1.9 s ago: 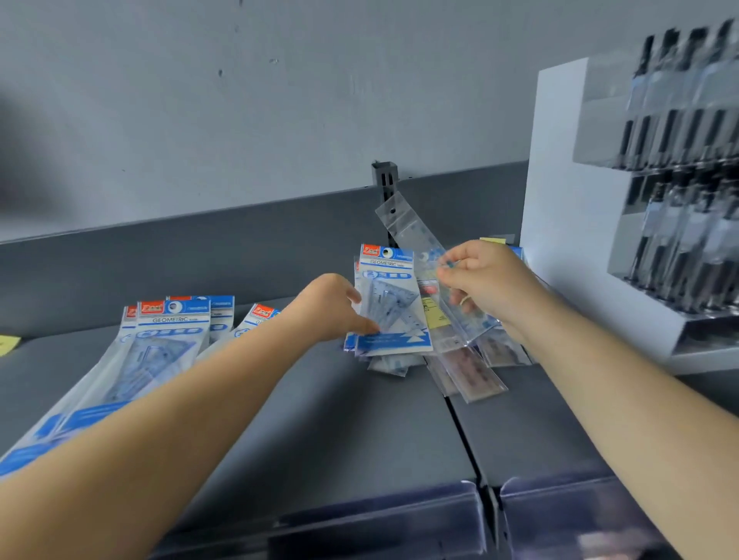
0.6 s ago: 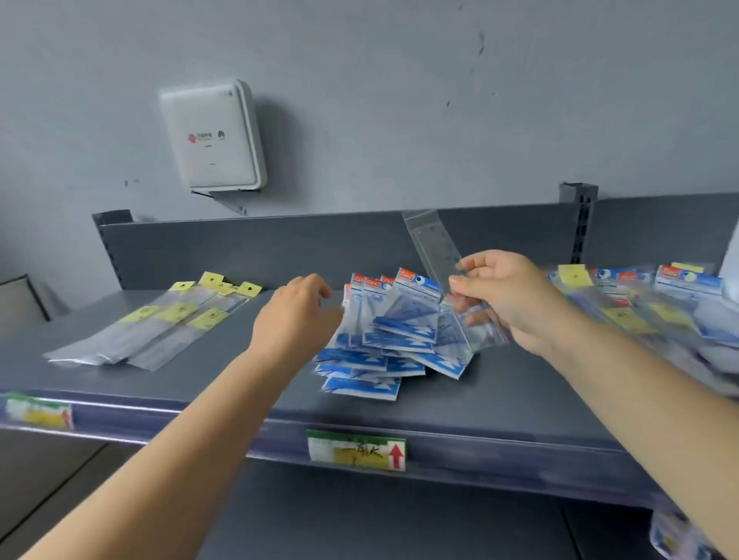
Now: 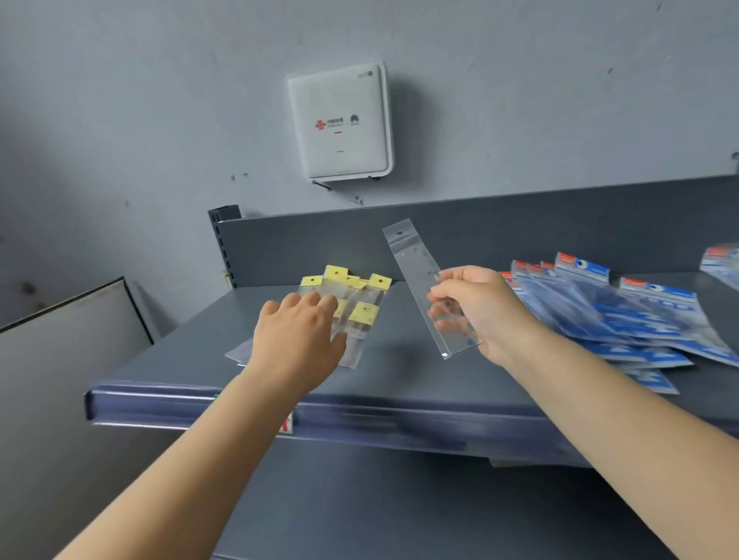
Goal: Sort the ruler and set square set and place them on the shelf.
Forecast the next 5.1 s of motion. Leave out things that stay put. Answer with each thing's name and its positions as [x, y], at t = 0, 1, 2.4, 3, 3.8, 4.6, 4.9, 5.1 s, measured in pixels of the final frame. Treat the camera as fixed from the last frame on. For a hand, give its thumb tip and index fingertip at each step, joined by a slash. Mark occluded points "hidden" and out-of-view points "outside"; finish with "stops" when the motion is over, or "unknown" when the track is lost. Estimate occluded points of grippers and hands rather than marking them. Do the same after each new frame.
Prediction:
clear ruler in sleeve: [430, 289] [322, 321] hidden hidden hidden hidden hidden hidden
yellow-label ruler: hidden hidden hidden hidden outside outside outside [619, 272]
left hand: [350, 319]/[339, 296] [264, 294]/[261, 277] outside outside outside outside outside [632, 335]/[631, 305]
right hand: [432, 291]/[431, 280] [316, 294]/[331, 267] outside outside outside outside outside outside

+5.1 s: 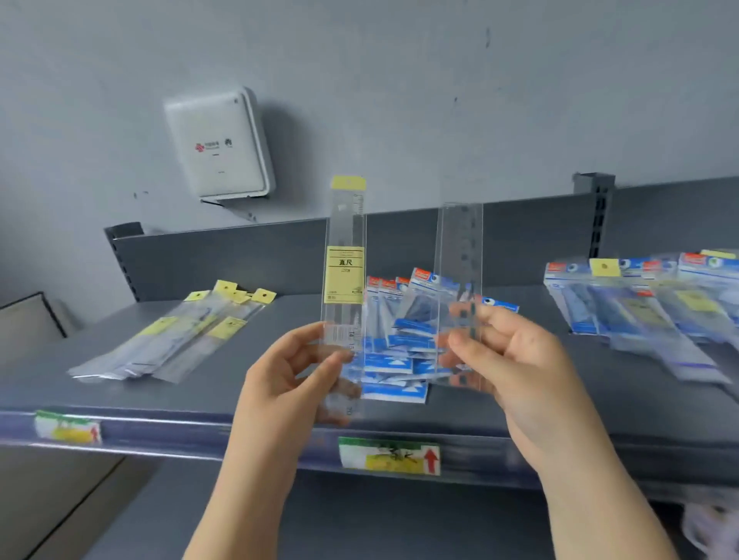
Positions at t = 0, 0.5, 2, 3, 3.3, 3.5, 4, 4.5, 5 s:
yellow-label ruler: [344, 294] [111, 303] [122, 327] hidden hidden hidden hidden hidden hidden
clear patterned ruler: [460, 294] [208, 305] [129, 348] hidden hidden hidden hidden hidden hidden
left hand: [341, 352]/[338, 325] [100, 362]/[99, 338] [126, 319]/[142, 295] [538, 385]/[522, 337] [607, 346]/[586, 307] [632, 332]/[612, 294] [692, 340]/[646, 317] [683, 353]/[652, 304] [615, 332]/[579, 295]
right hand: [446, 331]/[444, 307] [209, 341]/[206, 320] [169, 324]/[190, 308] [587, 402]/[614, 351] [689, 371]/[703, 334] outside outside outside/[738, 308] outside

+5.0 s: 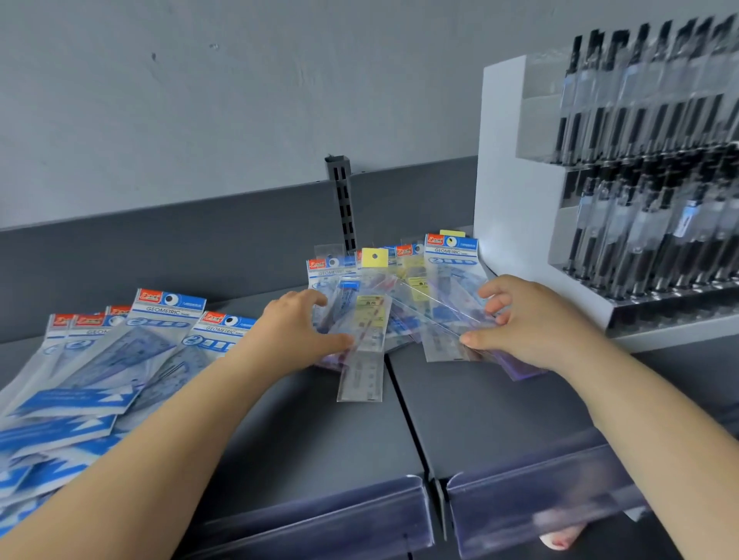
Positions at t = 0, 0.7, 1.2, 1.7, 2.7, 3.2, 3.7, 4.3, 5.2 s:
clear and purple sleeved rulers: [350, 318] [362, 267] [283, 237] [176, 287] outside [25, 402] [25, 402] hidden hidden
purple-tinted sleeved rulers: [473, 323] [460, 271] [172, 284] outside outside outside outside outside hidden
left hand: [351, 338]/[328, 297] [310, 315]/[308, 314] [94, 334]/[71, 320] outside outside outside outside outside [379, 330]/[376, 302]
right hand: [456, 339]/[472, 291] [448, 291]/[448, 270] [159, 294]/[148, 261] outside outside outside outside outside/[38, 427] [445, 313]/[456, 295]

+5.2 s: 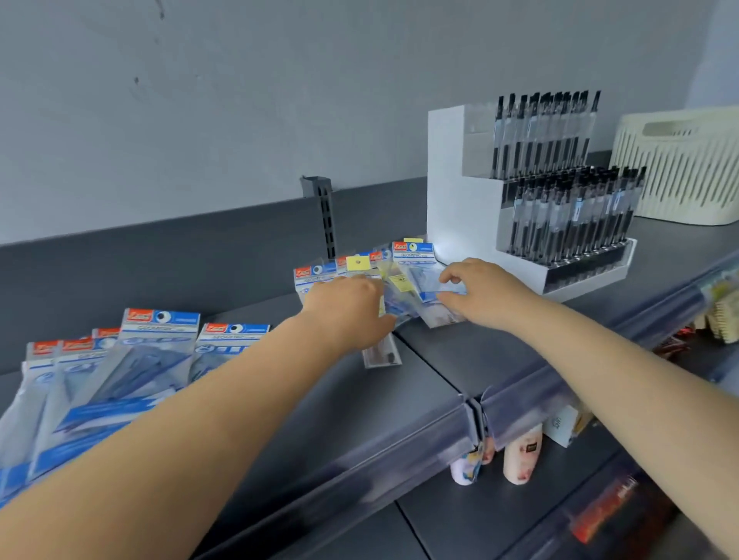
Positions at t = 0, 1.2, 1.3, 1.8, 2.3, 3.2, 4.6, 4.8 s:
blue set square pack: [425, 277] [350, 267] [344, 262] [267, 271] [134, 313] [90, 397] stops
yellow-label ruler: hidden [404, 286] [405, 285] [400, 239] [292, 261] outside outside outside
left hand: [394, 308]/[380, 290] [360, 271]/[335, 250] [351, 269]/[339, 253] [273, 285]/[272, 266] [124, 333]/[117, 313] outside outside outside
right hand: [437, 291]/[438, 279] [413, 318]/[412, 274] [424, 317]/[421, 269] [429, 270]/[413, 255] [304, 304]/[293, 275] outside outside outside/[38, 357]

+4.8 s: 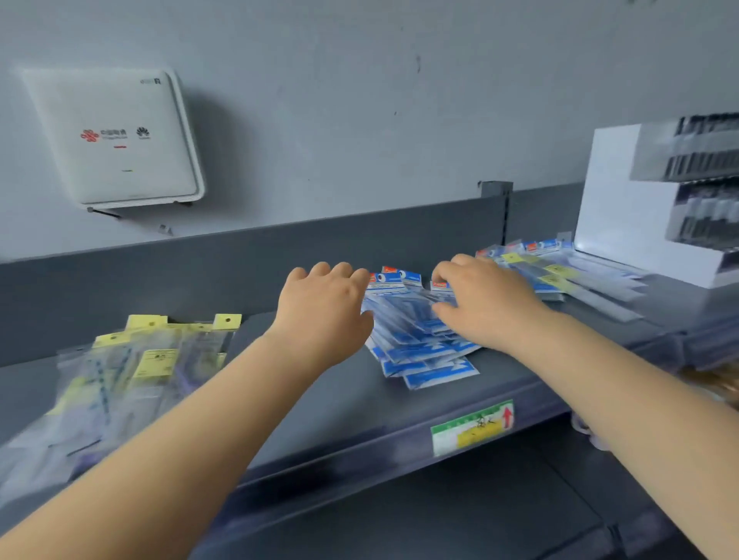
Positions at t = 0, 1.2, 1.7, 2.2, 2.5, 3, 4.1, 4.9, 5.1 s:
yellow-label ruler: [572, 286] [576, 292] [534, 287] [518, 284] [510, 263] [535, 214] [125, 288] [115, 379] [115, 379]
clear patterned ruler: hidden [600, 267] [598, 271] [608, 271] [600, 260] [605, 221] [266, 291] [155, 391] [155, 391]
left hand: [373, 294]/[368, 265] [603, 290]/[582, 275] [568, 292]/[532, 276] [539, 294]/[513, 276] [515, 272]/[519, 270] [539, 238]/[547, 228] [147, 334]/[144, 318] [98, 332]/[86, 322] [117, 330]/[114, 314]
right hand: [431, 290]/[432, 271] [610, 269]/[613, 270] [605, 276]/[597, 277] [618, 289]/[608, 263] [622, 270]/[608, 255] [608, 243]/[606, 224] [263, 318]/[261, 287] [166, 321]/[183, 289] [205, 319]/[206, 295]

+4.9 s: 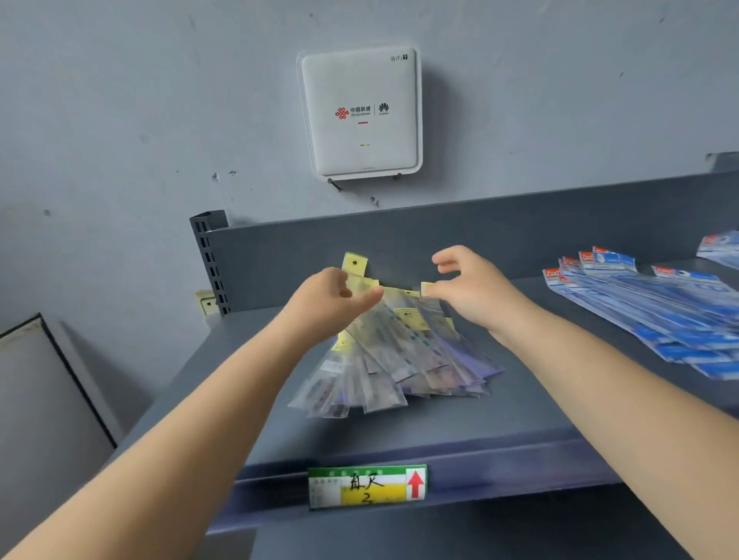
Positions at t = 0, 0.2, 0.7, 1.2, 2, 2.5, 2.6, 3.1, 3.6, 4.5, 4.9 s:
clear ruler with pink marks: hidden hidden hidden hidden outside outside outside outside outside outside [701, 251]
blue set square pack: outside outside outside outside outside outside outside outside outside [694, 230] [643, 290]
left hand: [380, 284]/[350, 276] [392, 284]/[374, 271] [671, 294]/[641, 263] outside outside outside outside outside outside [701, 252]/[676, 242] [580, 281]/[553, 262]
right hand: [424, 281]/[429, 253] [461, 282]/[453, 260] outside/[722, 254] outside outside outside outside outside outside outside [693, 282]/[702, 262]

